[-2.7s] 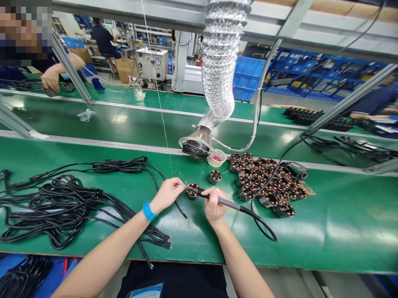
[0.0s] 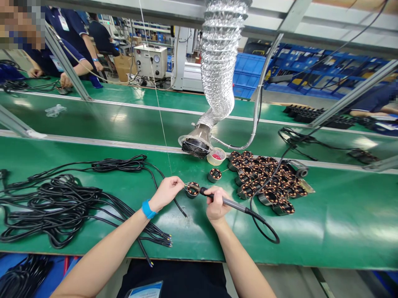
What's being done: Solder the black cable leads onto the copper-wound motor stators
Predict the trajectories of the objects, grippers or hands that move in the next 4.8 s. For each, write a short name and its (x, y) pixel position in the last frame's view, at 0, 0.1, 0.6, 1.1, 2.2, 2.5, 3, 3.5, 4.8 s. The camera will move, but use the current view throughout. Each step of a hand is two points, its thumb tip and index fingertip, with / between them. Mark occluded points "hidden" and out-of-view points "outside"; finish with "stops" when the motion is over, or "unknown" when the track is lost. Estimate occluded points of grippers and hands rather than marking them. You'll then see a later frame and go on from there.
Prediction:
soldering iron: (223, 199) (223, 200) (223, 199) (222, 199) (197, 186) (195, 188) (197, 188) (197, 187) (194, 189)
right hand: (217, 191)/(203, 195) (217, 191)/(204, 195) (218, 191)/(204, 194) (216, 189)/(202, 191) (190, 186)/(188, 175) (190, 187)/(185, 177) (192, 187)/(188, 177) (190, 189)/(188, 178) (189, 190)/(185, 181)

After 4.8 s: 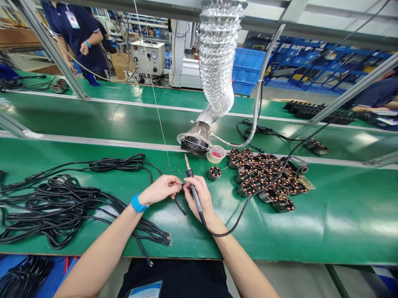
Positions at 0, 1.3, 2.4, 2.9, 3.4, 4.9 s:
soldering iron: (193, 188) (210, 187) (219, 214) (224, 213) (220, 215) (217, 216)
right hand: (188, 189)/(184, 180) (202, 185)/(201, 178) (209, 205)/(200, 204) (215, 204)/(207, 202) (211, 206)/(201, 204) (207, 207)/(200, 206)

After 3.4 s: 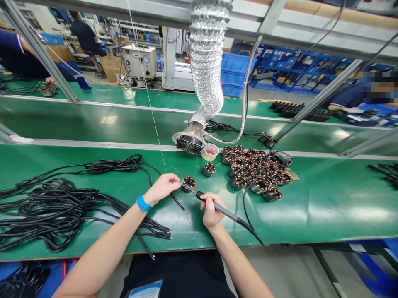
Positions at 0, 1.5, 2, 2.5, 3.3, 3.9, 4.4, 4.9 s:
soldering iron: (216, 205) (214, 207) (216, 206) (217, 205) (196, 187) stops

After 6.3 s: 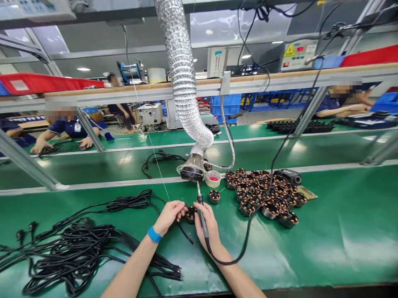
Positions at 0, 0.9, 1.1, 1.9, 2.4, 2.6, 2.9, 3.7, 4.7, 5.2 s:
soldering iron: (202, 214) (215, 198) (214, 198) (201, 214) (199, 210) (199, 211) (199, 211) (201, 210) (203, 211) (206, 207)
copper-wound motor stator: (191, 214) (170, 183) stops
copper-wound motor stator: (214, 196) hidden hidden (195, 214) (192, 214) (192, 213) (192, 215) (193, 217) (194, 214) (196, 210)
thin solder wire: (156, 161) (152, 189) (166, 163) (158, 165) (156, 166) (158, 165) (156, 166) (161, 162) (162, 165) (165, 157)
left hand: (186, 202)/(186, 210) (169, 188)/(173, 188) (187, 208)/(188, 215) (185, 206)/(185, 210) (185, 205)/(188, 211) (186, 207)/(184, 212) (184, 210)/(182, 215) (183, 202)/(187, 202) (183, 207)/(182, 219) (186, 247)/(186, 237)
right hand: (198, 214)/(194, 204) (213, 201)/(206, 197) (211, 198)/(206, 196) (189, 219)/(192, 210) (189, 220)/(190, 211) (190, 220)/(189, 211) (191, 221)/(190, 211) (193, 221)/(192, 212) (195, 218)/(194, 210) (197, 215)/(198, 207)

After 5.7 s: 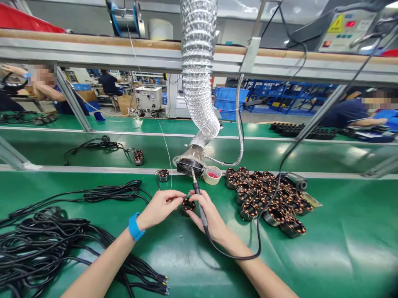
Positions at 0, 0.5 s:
left hand: (183, 197)/(187, 197) (182, 200)/(184, 208)
right hand: (191, 210)/(188, 201) (187, 201)/(188, 200)

